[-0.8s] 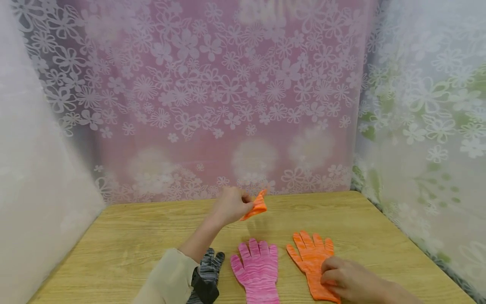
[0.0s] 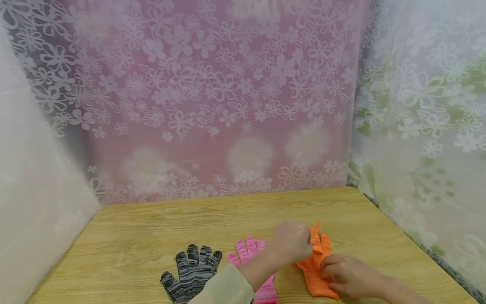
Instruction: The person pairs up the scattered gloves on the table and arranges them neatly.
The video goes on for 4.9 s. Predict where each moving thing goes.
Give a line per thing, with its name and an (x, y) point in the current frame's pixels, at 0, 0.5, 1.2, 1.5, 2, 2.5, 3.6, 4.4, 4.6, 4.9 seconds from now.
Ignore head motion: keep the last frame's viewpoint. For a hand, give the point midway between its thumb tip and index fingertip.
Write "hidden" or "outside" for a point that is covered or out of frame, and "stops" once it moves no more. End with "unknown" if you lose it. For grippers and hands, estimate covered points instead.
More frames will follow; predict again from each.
orange knit glove: (315, 245) (315, 253) (314, 254) stops
left hand: (306, 244) (320, 268) (335, 285) (336, 287) (331, 286) (330, 287) (323, 294) (325, 297) (327, 298) (328, 300)
right hand: (328, 283) (335, 282) (340, 273) (339, 271) (339, 269) (333, 273) (335, 276) (326, 242) stops

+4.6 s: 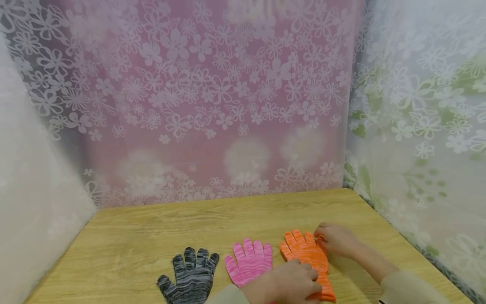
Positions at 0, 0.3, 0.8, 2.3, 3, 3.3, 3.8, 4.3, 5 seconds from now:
right hand: (321, 240) (321, 241) (324, 236) (328, 272) (330, 270) (331, 271) (329, 271) (328, 267) (311, 234)

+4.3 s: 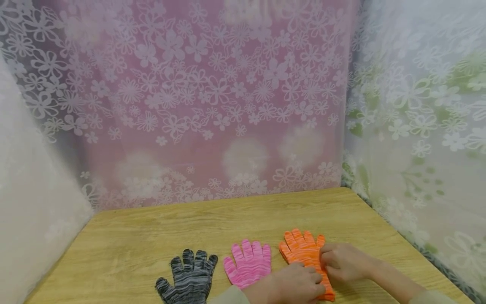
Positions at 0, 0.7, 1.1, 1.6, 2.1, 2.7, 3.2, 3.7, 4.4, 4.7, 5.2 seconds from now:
right hand: (327, 266) (310, 234) (308, 233) (308, 232) (311, 234) (306, 235) (303, 241) stops

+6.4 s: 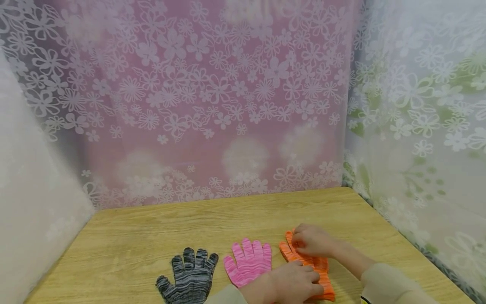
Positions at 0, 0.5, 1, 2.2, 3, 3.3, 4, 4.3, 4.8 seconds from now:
left hand: (323, 300) (323, 301) (324, 300) (304, 273) (291, 260) (291, 259) (289, 260) (295, 265) (292, 267)
right hand: (300, 247) (299, 245) (299, 245) (315, 261) (317, 286) stops

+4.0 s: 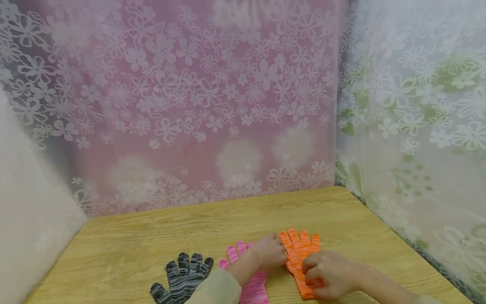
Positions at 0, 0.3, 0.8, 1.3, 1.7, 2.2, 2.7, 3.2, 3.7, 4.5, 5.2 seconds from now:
left hand: (284, 260) (290, 265) (287, 267) (282, 262) (281, 262) (286, 259) (319, 293) (322, 301) (321, 301) (321, 300) (278, 232)
right hand: (312, 288) (313, 288) (312, 288) (312, 288) (312, 289) (313, 274) (322, 253) (319, 241) (316, 236) (318, 239) (302, 218)

